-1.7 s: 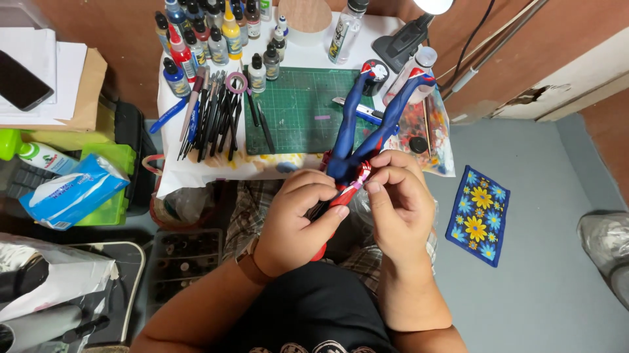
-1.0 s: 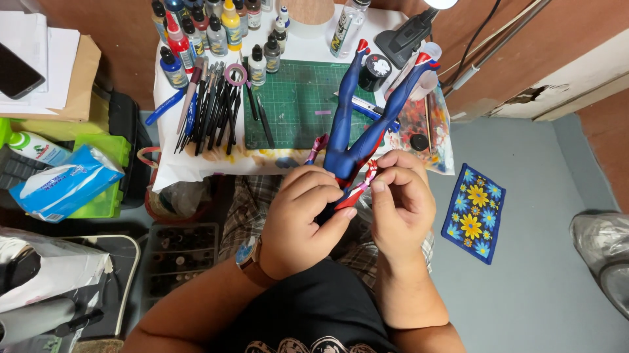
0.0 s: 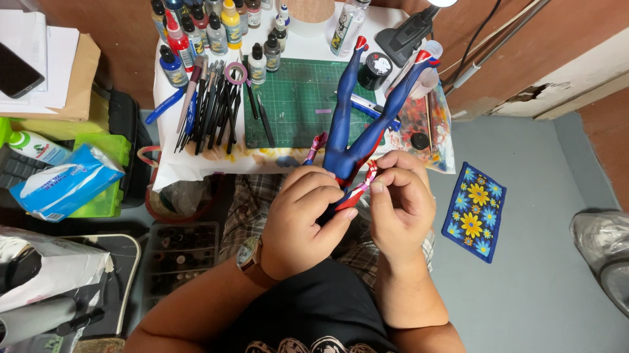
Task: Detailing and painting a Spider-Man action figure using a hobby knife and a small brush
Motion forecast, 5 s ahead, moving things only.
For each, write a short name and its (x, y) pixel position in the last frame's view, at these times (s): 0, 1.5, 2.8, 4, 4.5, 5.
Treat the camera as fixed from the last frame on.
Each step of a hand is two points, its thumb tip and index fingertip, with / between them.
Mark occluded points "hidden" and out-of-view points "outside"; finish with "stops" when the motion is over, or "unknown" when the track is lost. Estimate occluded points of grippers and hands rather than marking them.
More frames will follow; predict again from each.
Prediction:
red and blue Spider-Man action figure: (341, 162) (340, 158) (345, 163) (356, 167) stops
right hand: (375, 177)/(378, 185) (369, 177)/(377, 183) (370, 173)/(373, 178) (372, 178)/(388, 166) stops

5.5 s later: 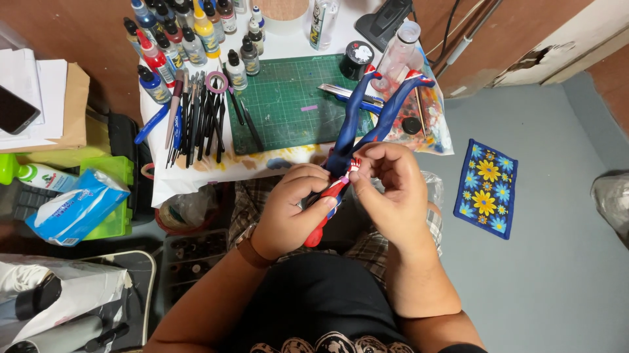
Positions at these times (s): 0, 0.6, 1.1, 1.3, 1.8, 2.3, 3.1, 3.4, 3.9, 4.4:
red and blue Spider-Man action figure: (341, 162) (345, 161) (357, 153) (358, 150) (315, 146) (270, 105) (266, 97) (267, 98) stops
left hand: (335, 196)/(327, 196) (332, 196)/(326, 197) (328, 194)/(328, 195) (330, 193)/(328, 196) (289, 183)/(291, 182) (243, 140)/(252, 140) (236, 139)/(247, 141) (238, 140)/(247, 140) (241, 142)/(247, 145) (242, 142)/(248, 145)
right hand: (354, 173)/(372, 154) (351, 172)/(366, 159) (359, 166)/(365, 159) (351, 166)/(362, 159) (425, 146)/(429, 144) (322, 106)/(319, 103) (322, 108)/(322, 107) (322, 105)/(323, 104) (325, 112)/(323, 107) (325, 107)/(323, 105)

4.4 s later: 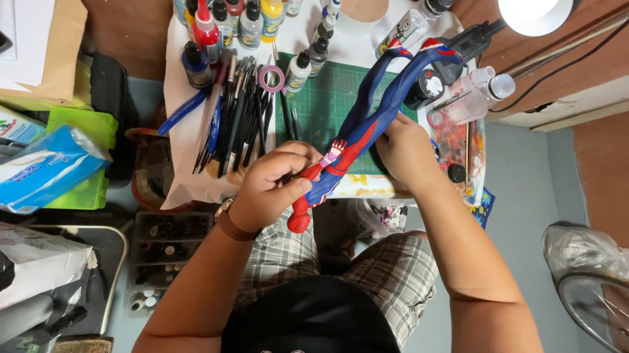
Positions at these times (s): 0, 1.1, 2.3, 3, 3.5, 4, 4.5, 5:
red and blue Spider-Man action figure: (357, 139) (358, 141) (356, 141) (347, 137) (332, 119) stops
blue utility knife: (434, 149) hidden hidden (423, 138) (416, 158) (383, 158) stops
left hand: (311, 182)/(312, 183) (310, 181)/(310, 184) (312, 180)/(312, 182) (309, 179)/(309, 179) (295, 164)/(302, 158) stops
right hand: (379, 135)/(377, 132) (377, 134)/(373, 130) (379, 131)/(383, 126) (421, 153)/(427, 124) (412, 172)/(426, 151) (388, 174)/(389, 147) (385, 179)/(388, 148) (389, 188)/(388, 157)

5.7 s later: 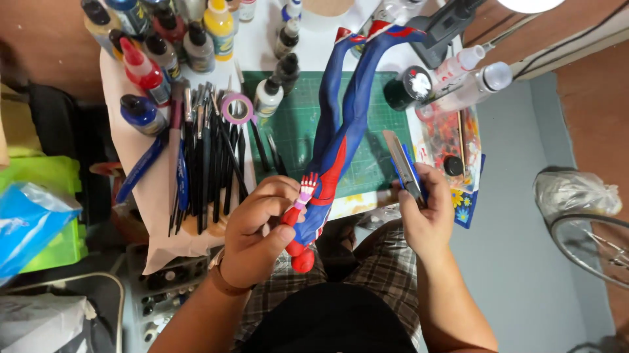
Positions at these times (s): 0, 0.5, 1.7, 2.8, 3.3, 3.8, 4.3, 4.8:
red and blue Spider-Man action figure: (332, 162) (341, 163) (336, 149) stops
blue utility knife: (408, 174) (389, 169) (386, 171) (380, 171) (377, 167) (374, 166) (375, 167) (372, 171)
left hand: (290, 226)/(299, 220) (300, 221)/(312, 215) (301, 199)/(311, 200) stops
right hand: (404, 192)/(419, 167) (394, 191)/(394, 166) (393, 195)/(392, 168) (388, 193)/(386, 168) (384, 189)/(381, 165) (383, 190)/(380, 165) (385, 190)/(381, 166) (383, 199)/(379, 173)

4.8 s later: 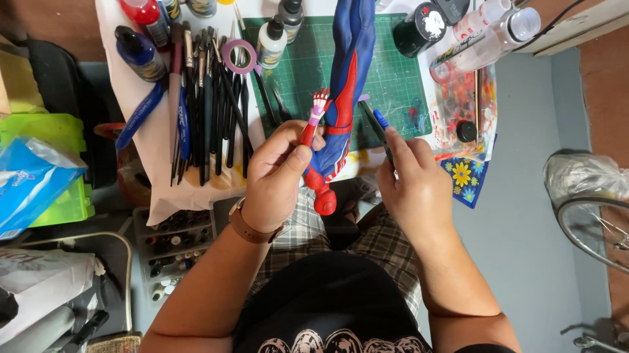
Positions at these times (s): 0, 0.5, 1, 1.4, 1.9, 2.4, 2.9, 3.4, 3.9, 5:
red and blue Spider-Man action figure: (342, 95) (342, 95) (344, 95) (344, 105) (345, 106) (346, 105) (346, 106) (340, 110) (340, 106) (424, 161)
blue utility knife: (381, 129) (378, 126) (377, 124) (423, 119) (420, 102) (418, 102) (423, 95) (446, 116) stops
left hand: (305, 147)/(316, 149) (305, 148)/(316, 150) (306, 149)/(317, 151) (302, 155)/(312, 156) (294, 158)/(308, 160) (295, 156)/(308, 160) (294, 157)/(308, 160) (295, 157)/(309, 160) (295, 158)/(309, 159) (373, 217)/(378, 213)
right hand: (392, 159)/(389, 131) (389, 156)/(385, 128) (389, 153)/(384, 126) (420, 131)/(430, 107) (423, 114)/(428, 91) (422, 112)/(424, 94) (423, 108)/(429, 88) (372, 101)/(372, 96) (369, 97)/(378, 95) (467, 204)/(461, 204)

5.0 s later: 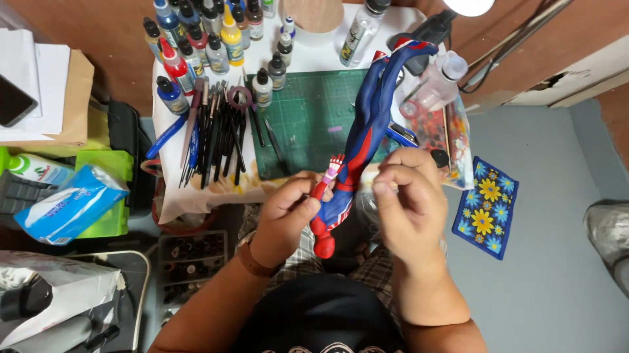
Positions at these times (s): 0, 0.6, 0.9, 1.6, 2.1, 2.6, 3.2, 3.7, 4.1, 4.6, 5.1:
red and blue Spider-Man action figure: (358, 157) (403, 197) (408, 194) (407, 193) (404, 192) (404, 192) (403, 193) (403, 192) (402, 193) (401, 195) (403, 202)
left hand: (318, 200)/(327, 201) (363, 237)/(372, 234) (368, 238)/(377, 235) (369, 240)/(376, 238) (369, 239)/(375, 237) (369, 239)/(375, 235) (368, 240)/(374, 235) (369, 239)/(374, 237) (367, 240)/(373, 238) (369, 243)/(373, 242) (364, 240)/(372, 239)
right hand: (378, 180)/(378, 183) (406, 215)/(405, 223) (405, 217)/(404, 224) (399, 216)/(400, 224) (398, 214)/(398, 223) (397, 213)/(397, 222) (398, 214)/(398, 224) (396, 215)/(397, 224) (396, 215)/(396, 225) (394, 215)/(398, 226) (400, 217)/(424, 217)

